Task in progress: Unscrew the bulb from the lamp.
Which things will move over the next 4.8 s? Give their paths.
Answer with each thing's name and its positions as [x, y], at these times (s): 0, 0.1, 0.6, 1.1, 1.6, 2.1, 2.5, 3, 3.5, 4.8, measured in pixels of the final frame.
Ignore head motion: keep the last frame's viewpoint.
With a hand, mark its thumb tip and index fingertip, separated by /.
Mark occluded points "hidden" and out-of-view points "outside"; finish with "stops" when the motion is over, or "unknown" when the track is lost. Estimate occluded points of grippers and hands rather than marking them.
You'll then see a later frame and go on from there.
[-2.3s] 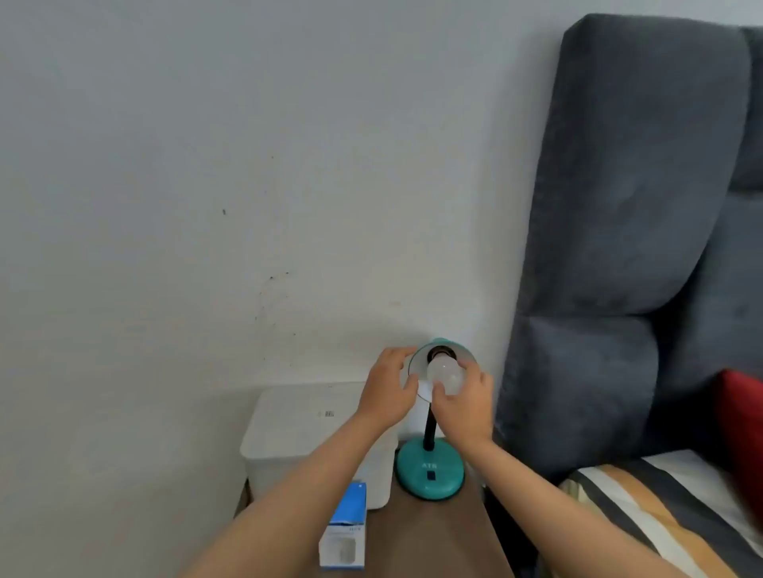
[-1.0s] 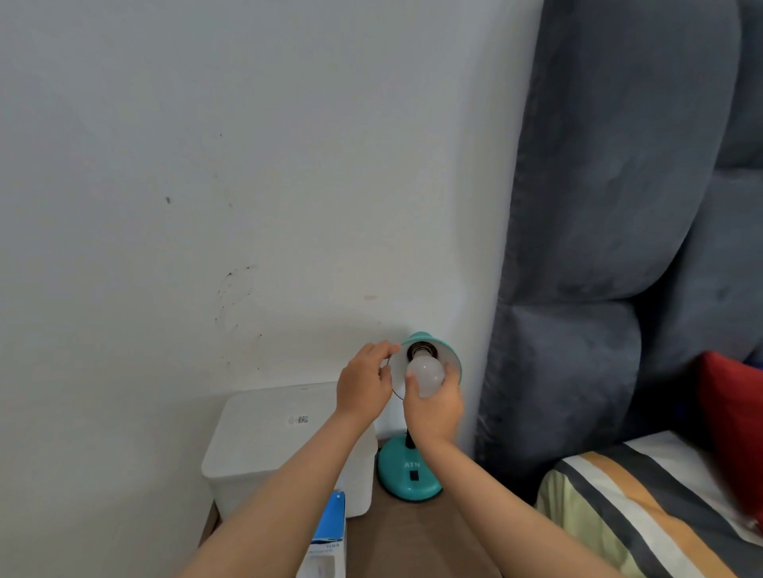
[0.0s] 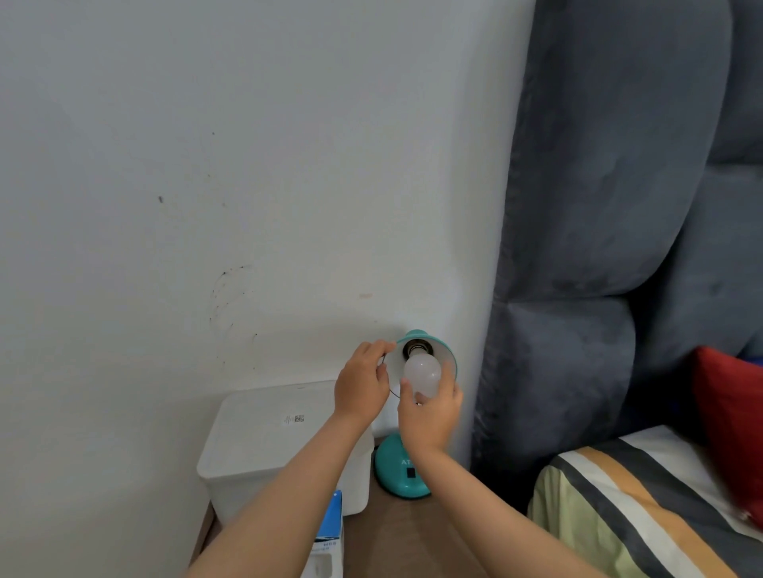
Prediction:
right hand: [407, 379]/[444, 358] [412, 374]/[447, 362] [407, 371]/[443, 358] [403, 375]/[445, 360] [409, 372]/[446, 358] [405, 372]/[443, 354] [411, 382]/[422, 352] [411, 388]/[443, 359] [410, 385]/[434, 355] [406, 380]/[428, 353]

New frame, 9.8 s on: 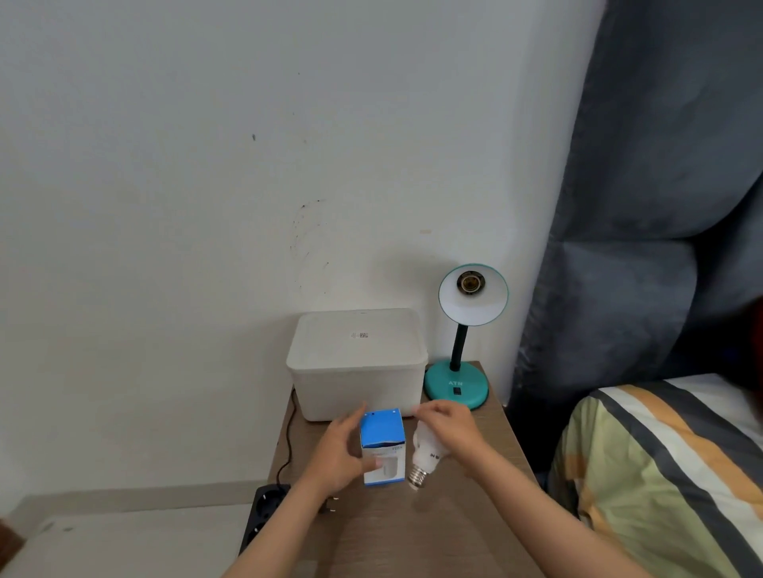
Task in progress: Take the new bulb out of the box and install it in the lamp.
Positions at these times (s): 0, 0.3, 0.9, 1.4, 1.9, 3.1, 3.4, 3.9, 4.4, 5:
white light bulb: [427, 449] [460, 385] [494, 297] [475, 296] [471, 300] [475, 292] stops
left hand: [384, 460]/[364, 401] [400, 389]/[375, 348] [448, 298]/[446, 272] [443, 284]/[453, 267] stops
right hand: [413, 410]/[411, 412] [460, 379]/[460, 361] [477, 313]/[501, 288] [464, 310]/[481, 286] [459, 315]/[476, 291] [465, 306]/[477, 282] [466, 299]/[485, 284] [462, 303]/[478, 283] [465, 302]/[486, 287] [457, 302]/[482, 287]

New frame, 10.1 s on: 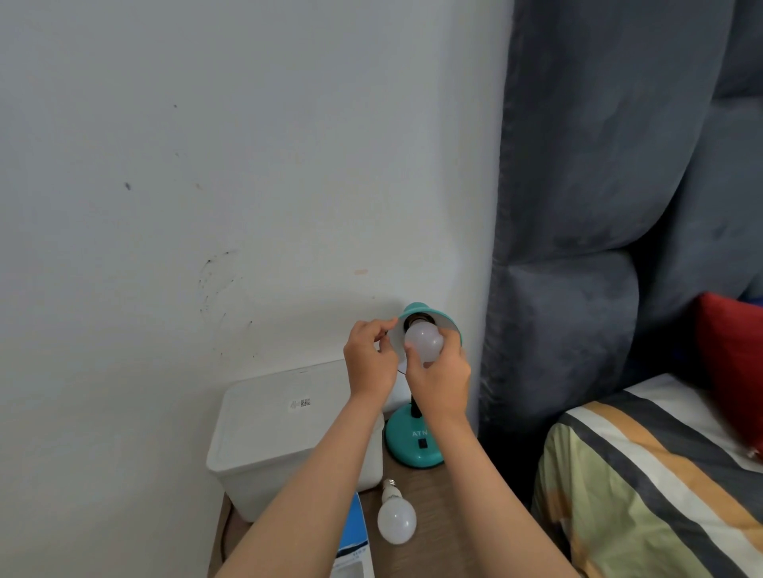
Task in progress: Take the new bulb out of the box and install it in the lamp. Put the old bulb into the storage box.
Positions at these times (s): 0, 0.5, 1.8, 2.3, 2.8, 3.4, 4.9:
white light bulb: [396, 516] [396, 516] [396, 516] [396, 516] [396, 516] [396, 516] [340, 401]
white storage box lid: [292, 411] [292, 411] [297, 409] [293, 399] [325, 515] outside outside
left hand: [381, 339]/[396, 322] [381, 339]/[396, 321] [266, 426]/[217, 415] [261, 425]/[209, 407] outside/[203, 564] outside [282, 446]/[211, 446]
right hand: [409, 347]/[436, 329] [407, 347]/[432, 328] [325, 403]/[360, 379] [322, 401]/[357, 366] [372, 533]/[407, 460] outside [335, 423]/[351, 381]

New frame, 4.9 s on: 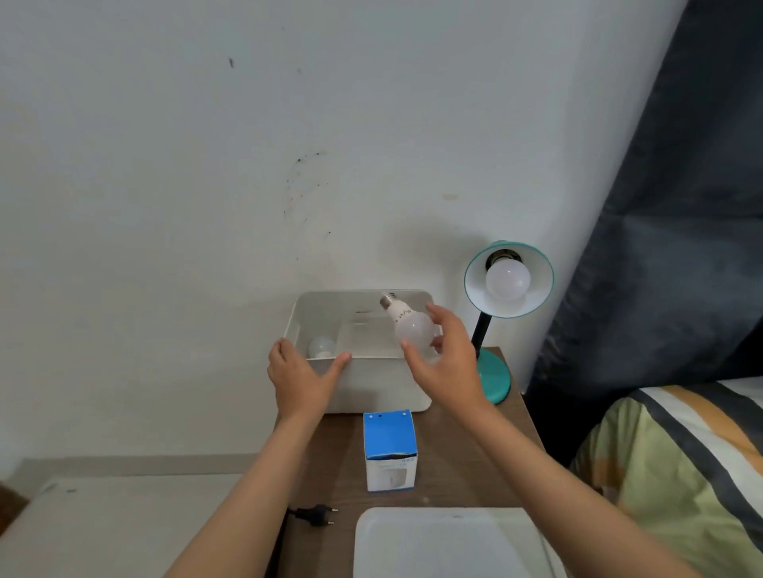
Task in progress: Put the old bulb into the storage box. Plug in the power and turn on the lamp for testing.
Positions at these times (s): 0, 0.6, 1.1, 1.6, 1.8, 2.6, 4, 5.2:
white light bulb: [410, 323] [379, 314] [382, 315] [382, 315] [382, 315] [382, 315] hidden hidden
white storage box lid: [455, 551] [455, 551] [455, 551] outside outside [379, 378] [361, 326] [361, 326]
black power plug with cord: [317, 515] [317, 515] [317, 515] [317, 515] [317, 515] [317, 515] [317, 515] [279, 491]
left hand: [347, 353]/[283, 339] [345, 353]/[282, 340] [350, 354]/[280, 341] outside/[363, 553] outside [315, 411]/[299, 390] [310, 379]/[285, 355] [268, 561]/[240, 524]
right hand: [403, 342]/[425, 307] [383, 317]/[392, 295] [425, 366]/[433, 337] outside/[530, 540] outside [440, 403]/[457, 376] [381, 363]/[388, 339] [267, 500]/[274, 494]

